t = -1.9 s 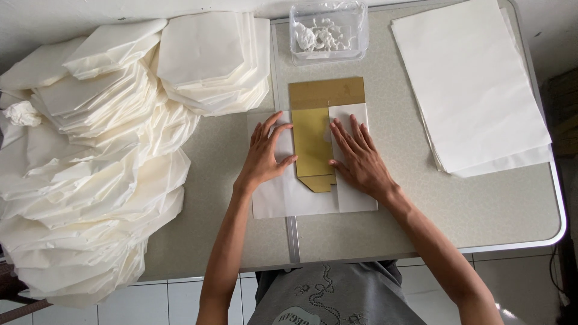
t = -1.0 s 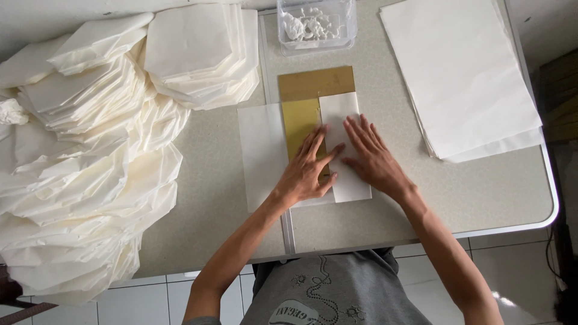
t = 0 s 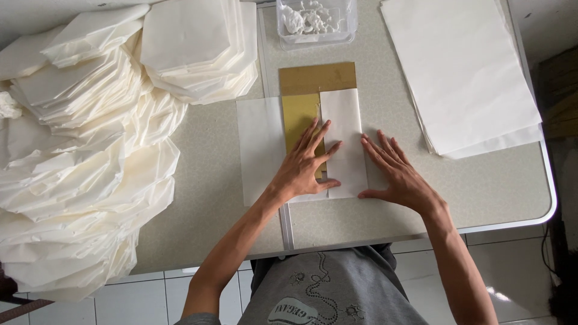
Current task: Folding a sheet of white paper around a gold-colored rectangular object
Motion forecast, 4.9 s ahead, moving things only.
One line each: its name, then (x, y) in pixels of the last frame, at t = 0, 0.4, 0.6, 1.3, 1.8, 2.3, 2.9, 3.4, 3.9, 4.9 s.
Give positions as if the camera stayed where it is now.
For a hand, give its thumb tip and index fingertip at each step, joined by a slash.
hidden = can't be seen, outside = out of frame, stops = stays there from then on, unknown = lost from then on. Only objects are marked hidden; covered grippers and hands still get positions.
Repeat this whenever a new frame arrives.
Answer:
left hand: (342, 186)/(342, 145) (340, 188)/(341, 143) (342, 191)/(341, 142) (320, 113)/(333, 101) (340, 105)/(346, 92) (344, 100)/(345, 97) (344, 103)/(344, 100) (341, 104)/(350, 99) (337, 104)/(351, 101) (331, 109)/(338, 106)
right hand: (357, 200)/(360, 139) (344, 162)/(349, 114) (333, 122)/(339, 90) (324, 120)/(339, 88) (332, 121)/(345, 91) (330, 156)/(339, 123) (341, 193)/(338, 165) (364, 170)/(358, 130) (350, 110)/(376, 59) (327, 122)/(341, 92)

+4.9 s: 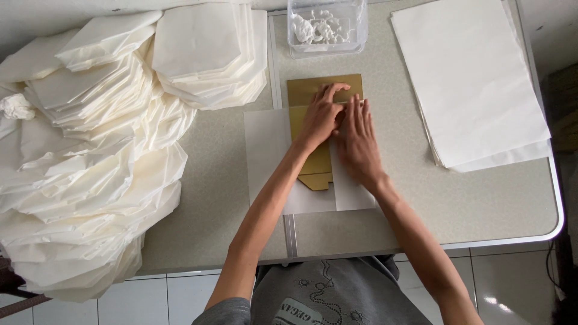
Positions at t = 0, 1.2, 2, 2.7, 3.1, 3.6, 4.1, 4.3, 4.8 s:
left hand: (338, 116)/(346, 114) (333, 102)/(355, 93) (335, 157)/(331, 120) (333, 152)/(327, 118) (334, 155)/(329, 119) (334, 154)/(329, 120) (334, 155)/(330, 121) (335, 156)/(329, 122) (335, 157)/(327, 126)
right hand: (334, 130)/(350, 101) (367, 147)/(368, 118) (333, 145)/(345, 106) (318, 53)/(324, 27) (333, 86)/(329, 73) (338, 108)/(329, 98) (348, 110)/(332, 85) (349, 114)/(331, 88) (351, 111)/(331, 111)

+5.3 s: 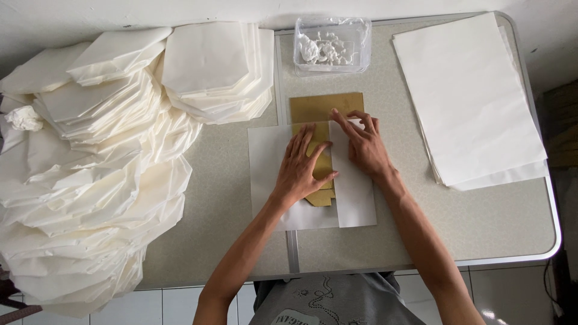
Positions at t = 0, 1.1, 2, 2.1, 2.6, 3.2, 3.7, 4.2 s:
left hand: (337, 174)/(330, 145) (337, 174)/(323, 135) (338, 180)/(332, 129) (338, 180)/(332, 130) (337, 176)/(333, 129) (341, 180)/(332, 129) (332, 153)/(330, 127) (324, 146)/(329, 128)
right hand: (356, 136)/(334, 111) (357, 133)/(336, 140) (362, 133)/(338, 140) (359, 134)/(337, 142) (353, 139)/(336, 147) (357, 150)/(337, 152) (337, 83)/(337, 60) (332, 78)/(326, 50)

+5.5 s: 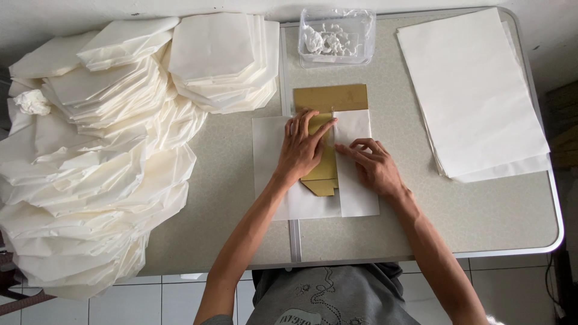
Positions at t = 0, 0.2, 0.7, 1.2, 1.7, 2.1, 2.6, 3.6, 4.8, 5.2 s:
partly folded white paper sheet: (314, 166) (314, 166) (315, 165) (315, 166) (314, 166) (314, 166) (313, 149) stops
gold cardboard template: (331, 140) (331, 140) (331, 140) (331, 140) (331, 140) (331, 140) (328, 123) stops
left hand: (319, 140)/(335, 121) (319, 140)/(335, 121) (319, 139)/(335, 120) (319, 139)/(334, 121) (319, 139)/(335, 121) (322, 137)/(334, 120) (322, 121)/(333, 104) stops
right hand: (358, 155)/(340, 147) (358, 158)/(337, 147) (361, 160)/(340, 148) (363, 159)/(341, 141) (365, 165)/(345, 145) (362, 178)/(337, 170) (370, 151)/(352, 146) (364, 159)/(341, 152) (364, 165)/(344, 169) (357, 170)/(340, 185)

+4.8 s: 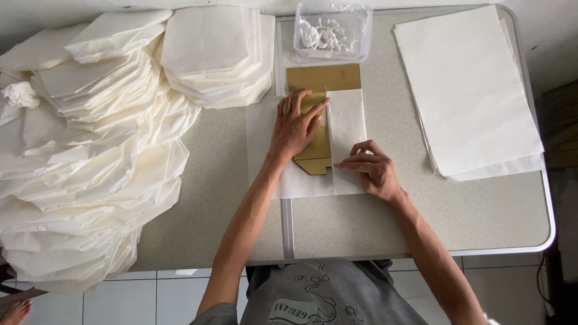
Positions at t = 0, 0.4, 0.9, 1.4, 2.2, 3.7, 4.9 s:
right hand: (359, 163)/(338, 166) (351, 167)/(334, 182) (357, 158)/(336, 170) (361, 192)/(343, 199) (358, 200)/(334, 187) (350, 127)/(331, 118) (345, 128)/(326, 108)

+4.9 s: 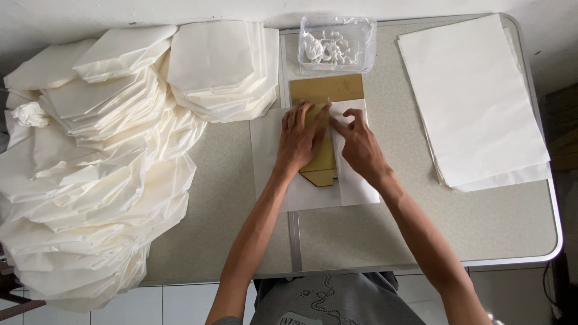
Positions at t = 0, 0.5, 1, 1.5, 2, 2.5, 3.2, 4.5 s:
right hand: (351, 140)/(331, 120) (350, 142)/(328, 120) (345, 134)/(325, 109) (349, 132)/(328, 102) (354, 138)/(336, 114) (352, 142)/(329, 132) (360, 193)/(341, 200) (331, 68)/(331, 53)

